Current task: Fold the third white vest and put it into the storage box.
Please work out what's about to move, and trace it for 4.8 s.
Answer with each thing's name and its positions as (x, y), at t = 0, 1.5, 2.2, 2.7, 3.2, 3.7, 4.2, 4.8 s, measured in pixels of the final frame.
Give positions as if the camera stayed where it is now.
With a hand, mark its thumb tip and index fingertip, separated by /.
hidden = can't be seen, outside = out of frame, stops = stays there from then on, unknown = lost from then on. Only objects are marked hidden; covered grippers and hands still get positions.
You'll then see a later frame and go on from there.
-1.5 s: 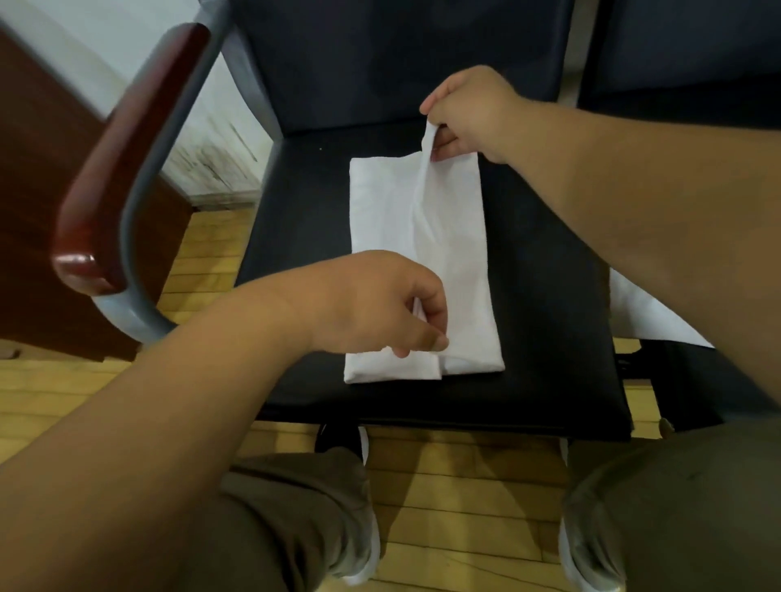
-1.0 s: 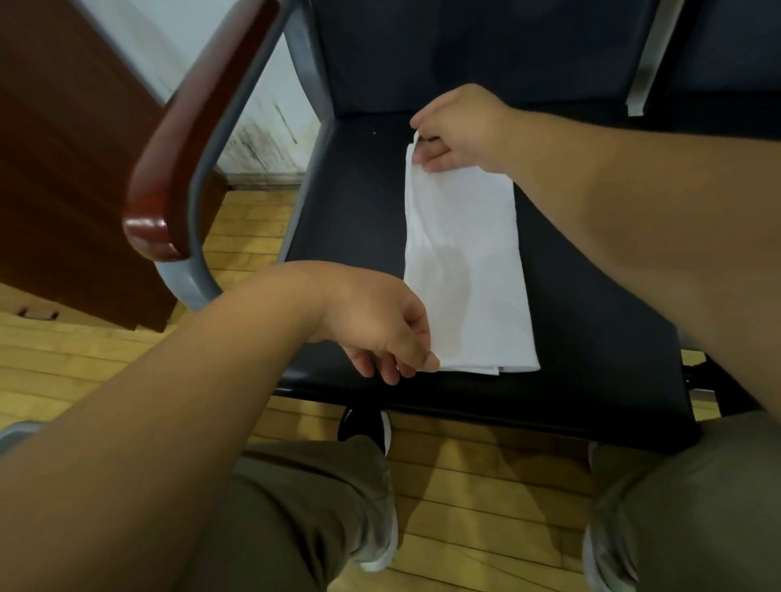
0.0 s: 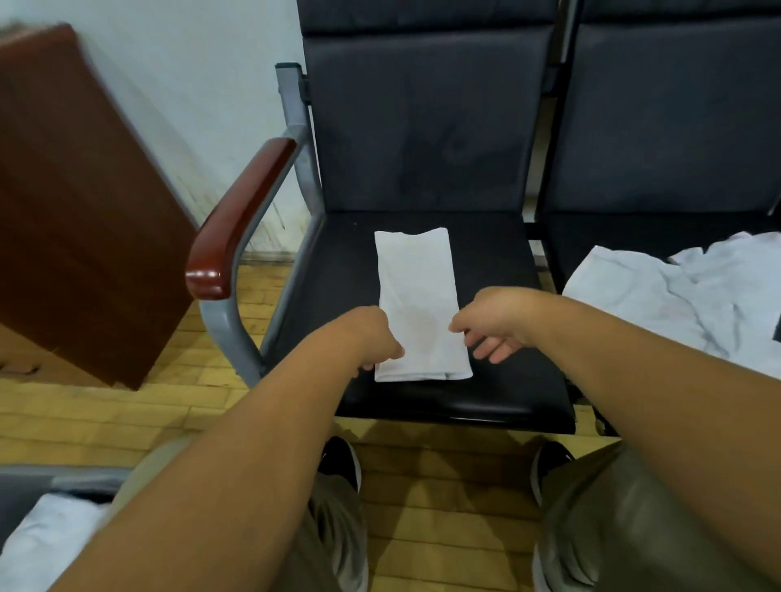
white vest (third): (419, 305) (422, 293) (420, 281) (421, 289) (423, 288) (440, 302) (444, 337) (188, 370)
left hand: (401, 350)/(381, 347) (371, 275)/(389, 277) (392, 244)/(384, 248) (390, 262)/(386, 253) (394, 264)/(390, 257) (414, 280)/(410, 264) (408, 313)/(416, 298) (155, 368)/(154, 347)
right hand: (452, 329)/(465, 321) (451, 269)/(453, 281) (446, 246)/(443, 244) (453, 261)/(448, 261) (455, 260)/(458, 258) (485, 279)/(478, 269) (501, 307)/(478, 299) (240, 301)/(231, 301)

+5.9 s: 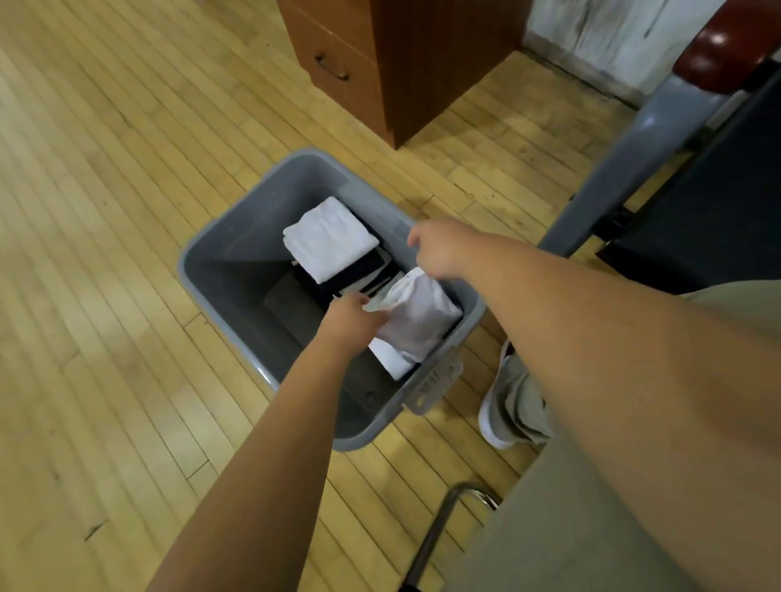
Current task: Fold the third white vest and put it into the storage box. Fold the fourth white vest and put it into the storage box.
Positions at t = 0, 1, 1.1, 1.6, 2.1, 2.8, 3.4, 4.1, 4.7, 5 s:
white vest (third): (416, 314) (435, 352) (435, 352) hidden hidden hidden hidden hidden hidden hidden
left hand: (386, 311)/(367, 299) (498, 264)/(495, 268) (561, 259)/(557, 266) outside outside outside outside outside outside outside
right hand: (432, 250)/(423, 249) (552, 264)/(542, 264) (604, 252)/(589, 254) outside outside outside unknown

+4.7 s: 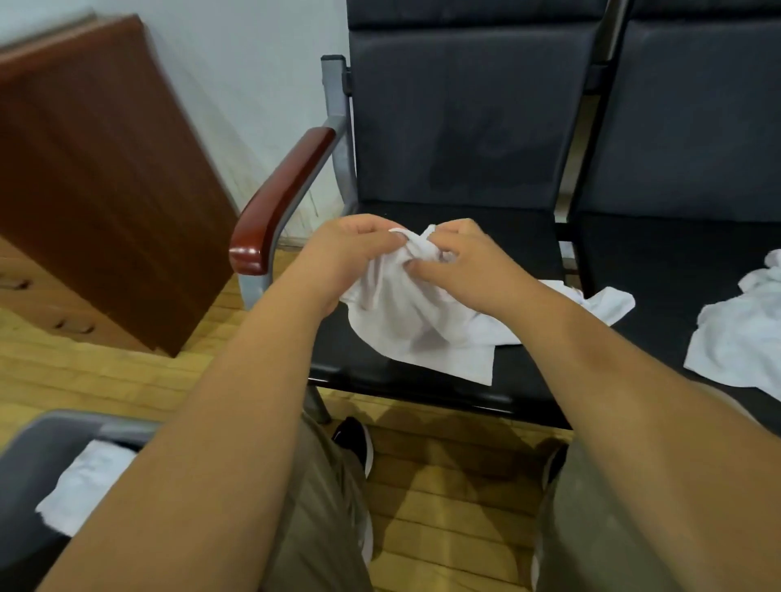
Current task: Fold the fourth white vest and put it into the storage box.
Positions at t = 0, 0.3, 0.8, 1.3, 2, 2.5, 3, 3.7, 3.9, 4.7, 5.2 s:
white vest (fourth): (421, 315) (427, 300) (440, 307) (457, 315) (499, 295) (540, 256) (513, 305) (731, 364) hidden (496, 363) (461, 298)
left hand: (400, 242)/(407, 238) (375, 248)/(385, 237) (417, 213)/(399, 252) (433, 227)/(397, 254) (408, 317)/(406, 316) (448, 235)/(436, 242) (378, 292)/(378, 302) outside unknown
right hand: (406, 264)/(422, 272) (454, 225)/(476, 249) (420, 248)/(414, 242) (441, 233)/(434, 242) (592, 176)/(575, 169) (666, 197)/(651, 189) (684, 196)/(678, 184) outside unknown

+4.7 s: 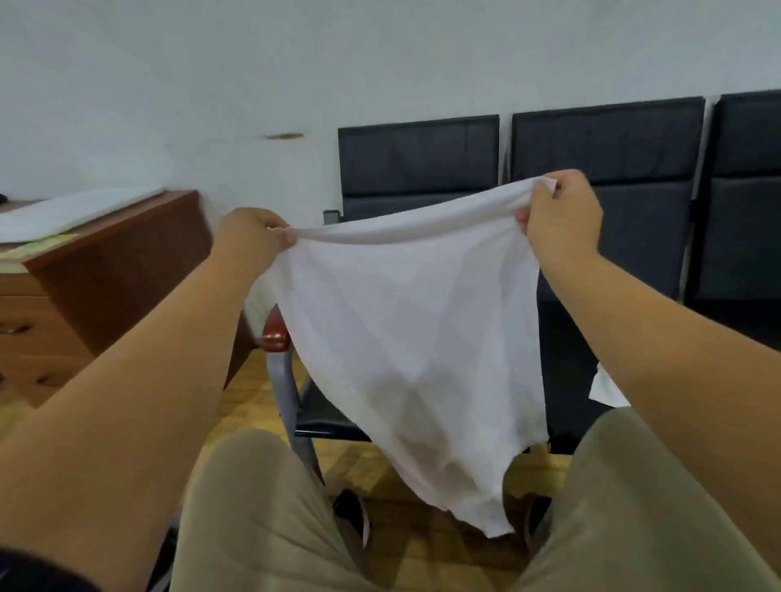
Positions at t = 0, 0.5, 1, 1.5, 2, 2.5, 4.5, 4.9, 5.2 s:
white vest (fourth): (421, 342) (418, 357) (425, 384) (427, 398) (426, 395) (425, 395) (421, 380) stops
left hand: (293, 234)/(289, 232) (312, 276)/(313, 272) (337, 297)/(335, 303) (353, 307)/(350, 307) (356, 304)/(354, 306) (356, 313)/(342, 306) (341, 389)/(335, 392) (342, 394)/(322, 392) (327, 413)/(315, 410)
right hand: (553, 184)/(538, 190) (523, 256)/(517, 258) (502, 295)/(500, 299) (492, 297)/(490, 297) (486, 298)/(482, 297) (487, 303)/(491, 300) (491, 402)/(494, 408) stops

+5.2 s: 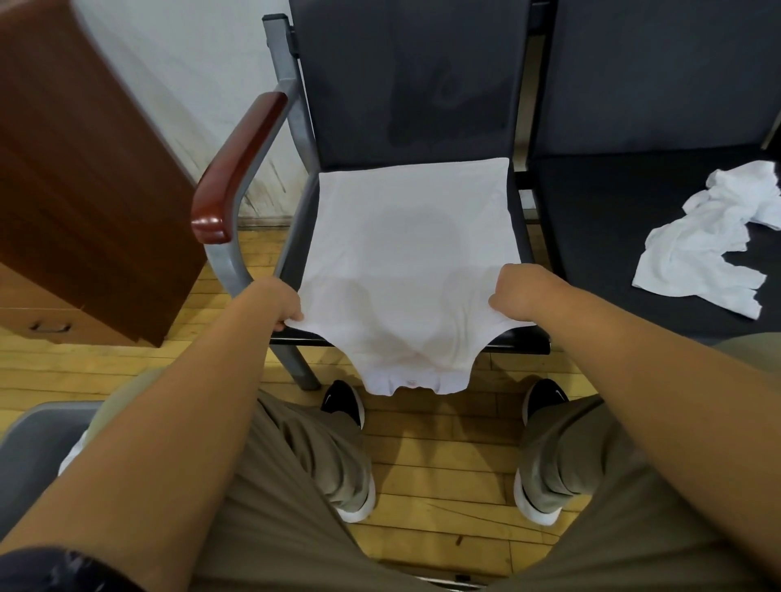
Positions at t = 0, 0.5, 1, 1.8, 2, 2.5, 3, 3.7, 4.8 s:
white vest (fourth): (412, 272) (412, 270) (412, 270) (410, 288) (410, 271) (414, 229) (416, 218) stops
left hand: (295, 316)/(281, 312) (366, 373)/(354, 381) (373, 387)/(360, 373) (363, 354)/(355, 341) (359, 295)/(342, 284) (361, 195)/(354, 199) (353, 146)/(361, 159) (351, 245)/(330, 234) (320, 244)/(302, 247)
right hand: (504, 297)/(508, 306) (471, 369)/(476, 380) (461, 380)/(460, 368) (464, 399)/(466, 385) (465, 327)/(464, 329) (466, 185)/(464, 183) (443, 140)/(436, 151) (477, 221)/(485, 220) (501, 237)/(504, 232)

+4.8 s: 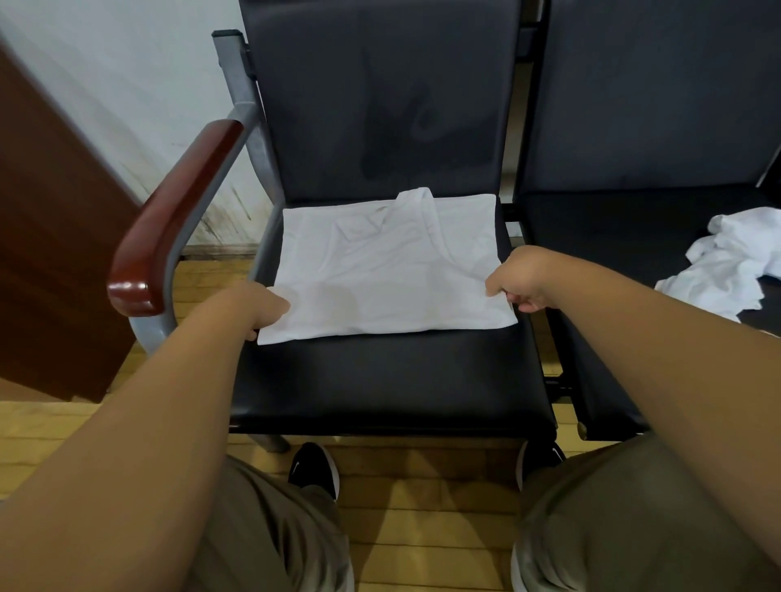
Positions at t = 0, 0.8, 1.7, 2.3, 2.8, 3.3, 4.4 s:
white vest (fourth): (390, 269) (390, 268) (389, 304) (399, 310) (399, 310) (401, 304) (348, 309)
left hand: (281, 305)/(260, 305) (286, 326)/(261, 309) (238, 383)/(243, 390) (300, 337)/(273, 324) (366, 287)/(367, 286) (341, 272)/(338, 224) (267, 356)/(240, 354)
right hand: (494, 296)/(496, 289) (516, 286)/(514, 292) (525, 376)/(535, 367) (523, 331)/(527, 333) (487, 272)/(497, 279) (457, 254)/(459, 262) (273, 251)/(288, 255)

